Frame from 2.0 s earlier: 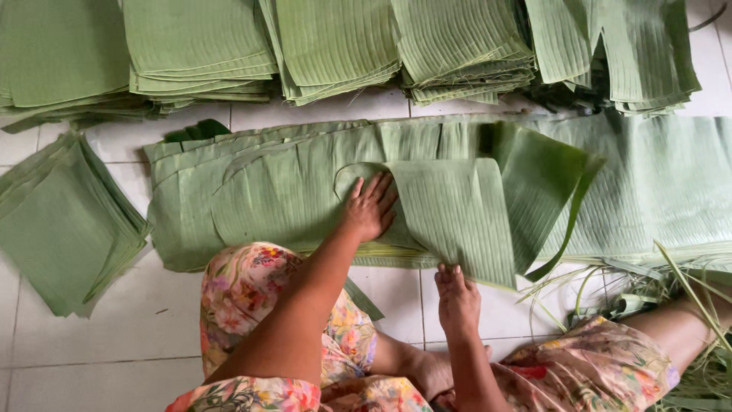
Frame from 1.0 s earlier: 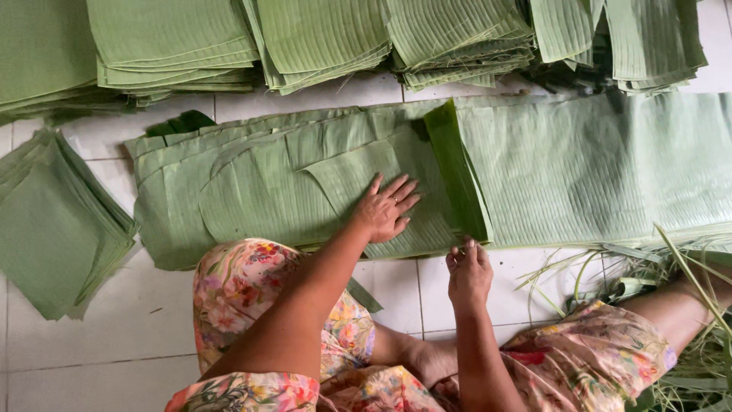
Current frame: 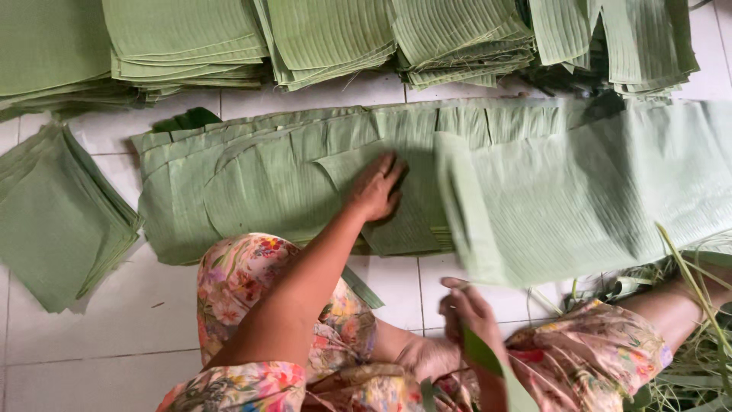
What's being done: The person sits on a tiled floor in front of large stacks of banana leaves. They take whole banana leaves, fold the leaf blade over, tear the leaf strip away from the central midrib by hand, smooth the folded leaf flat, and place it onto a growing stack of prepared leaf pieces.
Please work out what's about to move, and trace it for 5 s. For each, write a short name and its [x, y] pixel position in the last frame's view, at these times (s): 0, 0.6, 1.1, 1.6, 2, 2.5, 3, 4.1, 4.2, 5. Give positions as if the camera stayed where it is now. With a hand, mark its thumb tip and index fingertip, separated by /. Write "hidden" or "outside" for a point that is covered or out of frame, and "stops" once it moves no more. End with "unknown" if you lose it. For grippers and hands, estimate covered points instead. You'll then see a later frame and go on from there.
long banana leaf: [583, 195] [555, 174] [555, 174] [555, 174] [555, 174] [555, 174] [547, 165] [528, 172] [522, 175] [598, 212]
square banana leaf piece: [383, 200] [359, 196] [401, 167] [450, 208] [569, 200] outside [583, 23] stops
thin banana leaf strip: [492, 366] [351, 311] [361, 307] [361, 307] [361, 307] [361, 307] [361, 307] [361, 307] [361, 307] hidden
left hand: [400, 193]/[403, 159] [353, 181]/[324, 177] [379, 170]/[373, 149] [417, 204]/[413, 191] [394, 188]/[366, 164] [389, 197]/[368, 168] [386, 198]/[367, 165] [419, 225]/[431, 214] [418, 226]/[428, 215] [412, 219]/[417, 190]
right hand: [454, 296]/[446, 284] [405, 266]/[398, 263] [428, 250]/[420, 226] [469, 255]/[464, 244] [570, 242]/[581, 233] [605, 57]/[598, 55] [514, 257]/[535, 260] [469, 239]/[464, 241] [470, 239]/[464, 240] [576, 328]/[574, 327]

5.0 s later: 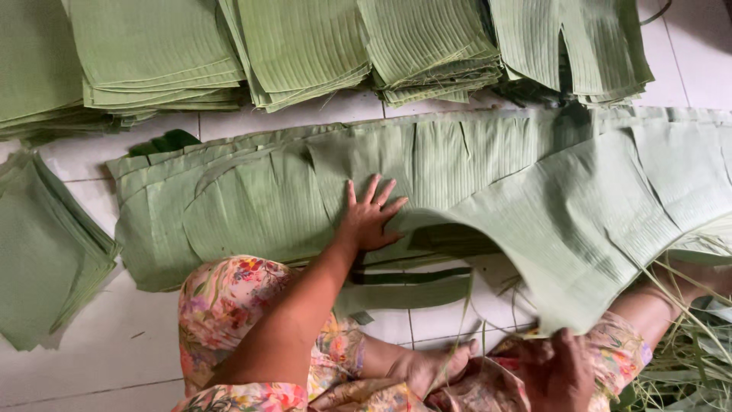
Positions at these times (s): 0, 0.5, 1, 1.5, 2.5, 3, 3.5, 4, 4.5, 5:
long banana leaf: [572, 217] [486, 184] [497, 179] [534, 214] [482, 184] [508, 196] [509, 228] [453, 187] [440, 175] [507, 220]
left hand: [396, 230]/[400, 202] [389, 216]/[397, 199] [398, 229]/[411, 214] [403, 230]/[406, 203] [393, 221]/[405, 207] [395, 221]/[402, 198] [381, 194]/[388, 170] [355, 166]/[344, 145] [394, 224]/[401, 207] [393, 222]/[391, 194]
right hand: [560, 331]/[557, 330] [368, 262]/[361, 268] [458, 245]/[454, 247] [515, 311]/[510, 314] [428, 256]/[423, 256] [462, 264]/[459, 265] [503, 313]/[502, 317] [380, 274]/[378, 276] [448, 233]/[445, 238] [462, 273]/[460, 276]

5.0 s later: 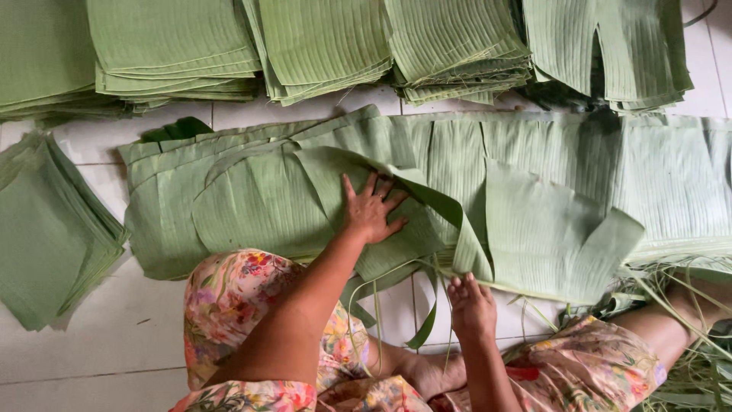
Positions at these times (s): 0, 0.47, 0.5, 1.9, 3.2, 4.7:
long banana leaf: [526, 229] [549, 247] [537, 243] [414, 203] [451, 250] hidden
left hand: [404, 221]/[404, 192] [419, 229]/[411, 198] [426, 234]/[416, 205] [395, 227]/[419, 211] [379, 234]/[400, 203] [354, 165]/[365, 170]
right hand: [472, 277]/[469, 279] [509, 300]/[506, 308] [492, 294]/[490, 302] [391, 261]/[387, 266] [480, 291]/[471, 292] [427, 298]/[453, 286]

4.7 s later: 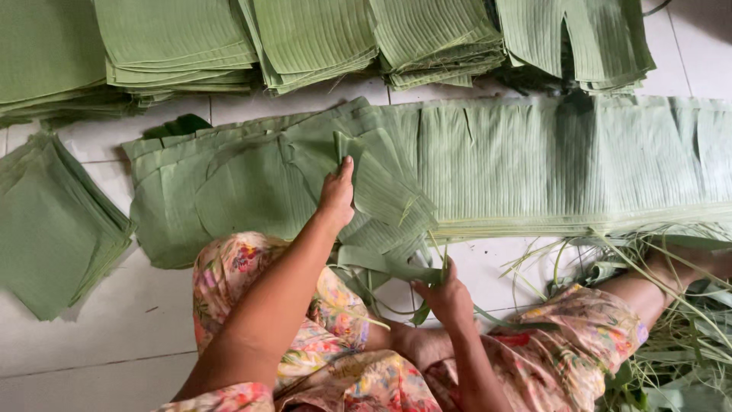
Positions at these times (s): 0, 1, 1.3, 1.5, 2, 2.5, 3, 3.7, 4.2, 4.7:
narrow banana leaf piece: [383, 189] [390, 185] [400, 191] [443, 221] [689, 12] [598, 26] stops
bundle of banana leaf pieces: [337, 172] [337, 172] [337, 172] [337, 172] [337, 172] [337, 172] [358, 189] [431, 173] [420, 180] [258, 119]
left hand: [346, 156]/[357, 162] [384, 181]/[392, 180] [396, 195]/[405, 203] [396, 213]/[384, 197] [398, 220]/[391, 199] [329, 190]/[310, 196] [333, 202]/[320, 207] [383, 192]/[380, 180] [379, 196]/[375, 188] [166, 185]/[160, 181]
right hand: [422, 282]/[447, 269] [512, 259]/[502, 247] [438, 240]/[435, 233] [498, 233]/[500, 233] [670, 113]/[678, 107] [489, 160]/[486, 154] [398, 202]/[404, 200] [426, 218]/[434, 207] [419, 225]/[420, 219] [409, 233]/[402, 232]

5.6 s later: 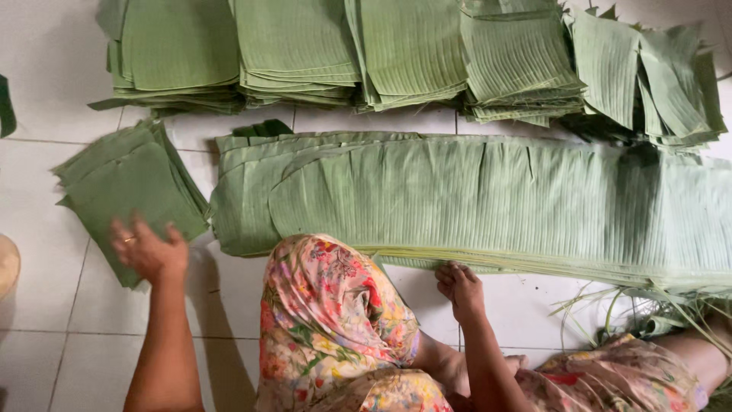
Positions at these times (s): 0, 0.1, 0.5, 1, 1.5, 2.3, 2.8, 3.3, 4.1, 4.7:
long ribbed banana leaf: [532, 204] [532, 204] [531, 203] [529, 186] [609, 218] [654, 234] [620, 222] [603, 218] [634, 219] [603, 217]
left hand: [173, 224]/[136, 207] [239, 221]/[219, 196] [310, 237]/[323, 214] [310, 213]/[316, 212] [459, 265]/[458, 260] [457, 256]/[468, 243] [441, 198]/[442, 176] [457, 249]/[468, 228] [465, 268]/[479, 258] [452, 208]/[454, 184]
right hand: [453, 262]/[447, 261] [451, 260]/[446, 258] [467, 261]/[471, 251] [480, 226]/[476, 226] [496, 261]/[490, 264] [537, 310]/[525, 311] [431, 298]/[434, 297] [475, 361]/[473, 361] [519, 290]/[512, 289] [417, 295]/[413, 309]

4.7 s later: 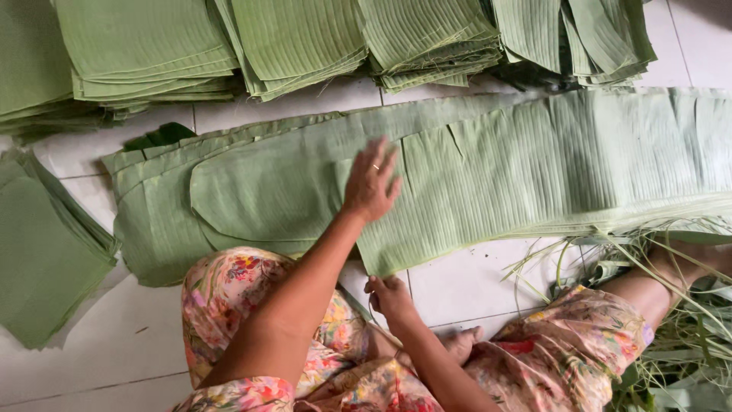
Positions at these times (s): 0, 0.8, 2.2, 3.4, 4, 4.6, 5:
long ribbed banana leaf: [538, 172] [533, 171] [486, 170] [536, 204] [457, 182] [455, 179] [513, 207]
left hand: [394, 183]/[392, 157] [415, 237]/[429, 226] [404, 212]/[411, 191] [412, 218]/[427, 188] [398, 211]/[406, 187] [402, 224]/[413, 211] [402, 219]/[413, 188]
right hand: [374, 277]/[372, 291] [458, 254]/[452, 257] [459, 331]/[456, 331] [550, 293]/[546, 289] [409, 321]/[406, 322] [457, 244]/[453, 248] [515, 283]/[513, 280]

